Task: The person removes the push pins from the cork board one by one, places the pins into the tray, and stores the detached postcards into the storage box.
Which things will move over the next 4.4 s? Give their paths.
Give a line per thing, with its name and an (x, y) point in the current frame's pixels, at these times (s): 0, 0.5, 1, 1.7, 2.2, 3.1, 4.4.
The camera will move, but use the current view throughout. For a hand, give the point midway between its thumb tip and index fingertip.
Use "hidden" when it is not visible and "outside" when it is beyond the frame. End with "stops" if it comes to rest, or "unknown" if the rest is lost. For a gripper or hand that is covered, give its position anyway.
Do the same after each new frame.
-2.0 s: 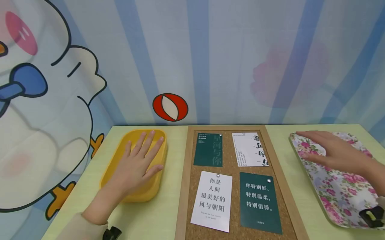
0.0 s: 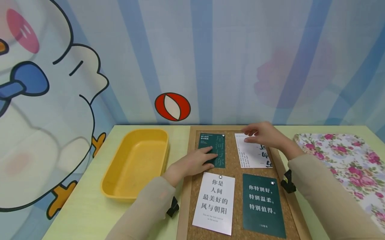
right hand: (239, 134) (229, 133) (223, 132) (219, 133) stops

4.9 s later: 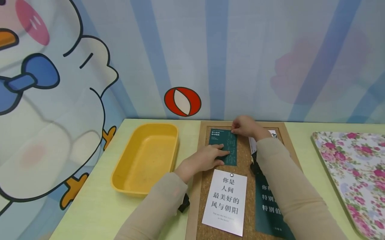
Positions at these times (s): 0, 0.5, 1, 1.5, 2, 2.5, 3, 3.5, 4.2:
right hand: (229, 131) (229, 131) (232, 131) (232, 131) (230, 131) (230, 131) (229, 131) (229, 126) (233, 121)

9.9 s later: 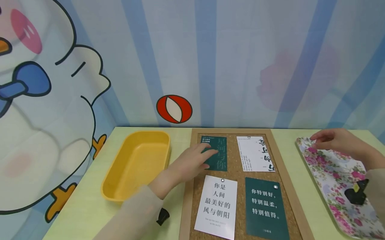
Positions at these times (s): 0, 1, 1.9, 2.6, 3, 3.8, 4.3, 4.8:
left hand: (211, 156) (143, 152) (121, 159) stops
right hand: (300, 140) (254, 133) (231, 136) (224, 144) (221, 146) (220, 146) (223, 145) (224, 142)

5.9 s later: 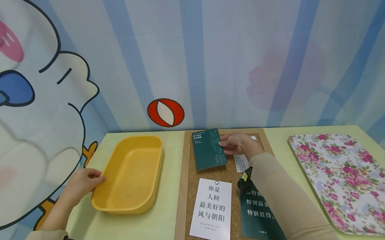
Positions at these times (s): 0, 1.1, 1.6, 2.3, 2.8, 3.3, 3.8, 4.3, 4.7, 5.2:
dark green postcard with large outlined characters: (209, 149) (200, 149) (195, 148) (185, 151) (177, 154) (167, 154) (159, 157) (155, 156) (147, 157) (143, 157)
right hand: (217, 141) (208, 140) (204, 139) (195, 141) (188, 143) (180, 143) (173, 145) (169, 145) (162, 145) (158, 145)

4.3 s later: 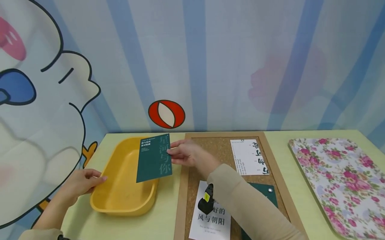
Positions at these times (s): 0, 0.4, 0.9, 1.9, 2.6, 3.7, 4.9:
dark green postcard with large outlined characters: (155, 157) (147, 158) (143, 158) (133, 164) (130, 171) (126, 177) (131, 181)
left hand: (112, 174) (112, 174) (112, 174) (112, 174) (112, 175) (112, 174) (109, 162)
right hand: (169, 146) (162, 146) (158, 146) (147, 152) (141, 157) (142, 161) (161, 149)

